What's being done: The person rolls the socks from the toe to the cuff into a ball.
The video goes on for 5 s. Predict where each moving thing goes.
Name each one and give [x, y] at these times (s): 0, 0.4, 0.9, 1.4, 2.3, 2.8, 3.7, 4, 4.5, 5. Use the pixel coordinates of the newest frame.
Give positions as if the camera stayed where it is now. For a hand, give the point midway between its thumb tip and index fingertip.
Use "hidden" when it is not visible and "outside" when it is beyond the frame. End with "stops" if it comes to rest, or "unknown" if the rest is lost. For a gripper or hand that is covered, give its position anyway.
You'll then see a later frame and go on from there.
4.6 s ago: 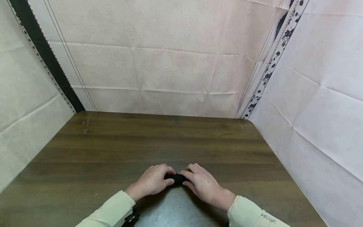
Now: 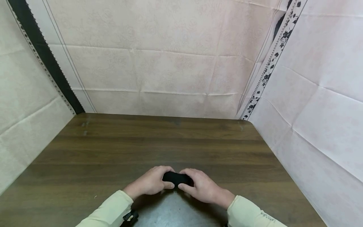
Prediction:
black socks: [178, 179] [177, 175] [178, 170] [178, 169] [179, 163] [178, 162] [177, 166] [177, 165] [175, 169] [177, 166]
left hand: [175, 181] [174, 176] [172, 174] [166, 173] [164, 162] [164, 159] [166, 158] [165, 157] [167, 159] [167, 160]
right hand: [176, 182] [177, 178] [179, 175] [179, 172] [179, 166] [177, 163] [175, 166] [176, 166] [175, 170] [176, 167]

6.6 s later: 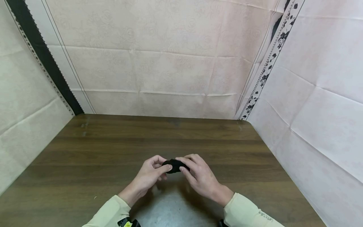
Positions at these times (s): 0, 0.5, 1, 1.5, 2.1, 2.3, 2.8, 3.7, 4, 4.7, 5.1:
black socks: [175, 166] [174, 164] [172, 164] [172, 165] [171, 167] [171, 166] [170, 166] [167, 169] [164, 174] [168, 168] [169, 168]
left hand: [169, 165] [167, 164] [167, 166] [167, 167] [164, 166] [164, 166] [163, 166] [160, 163] [161, 165] [163, 159] [165, 158]
right hand: [177, 163] [182, 157] [185, 159] [184, 159] [183, 164] [183, 162] [181, 161] [175, 175] [171, 184] [173, 176] [172, 178]

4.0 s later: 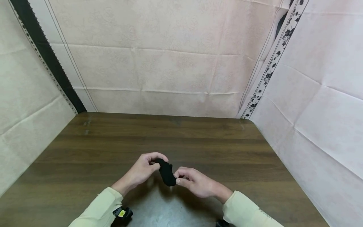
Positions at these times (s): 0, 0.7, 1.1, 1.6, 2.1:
black socks: [166, 172] [170, 166] stops
left hand: [163, 164] [165, 158] [167, 156] stops
right hand: [173, 183] [175, 175] stops

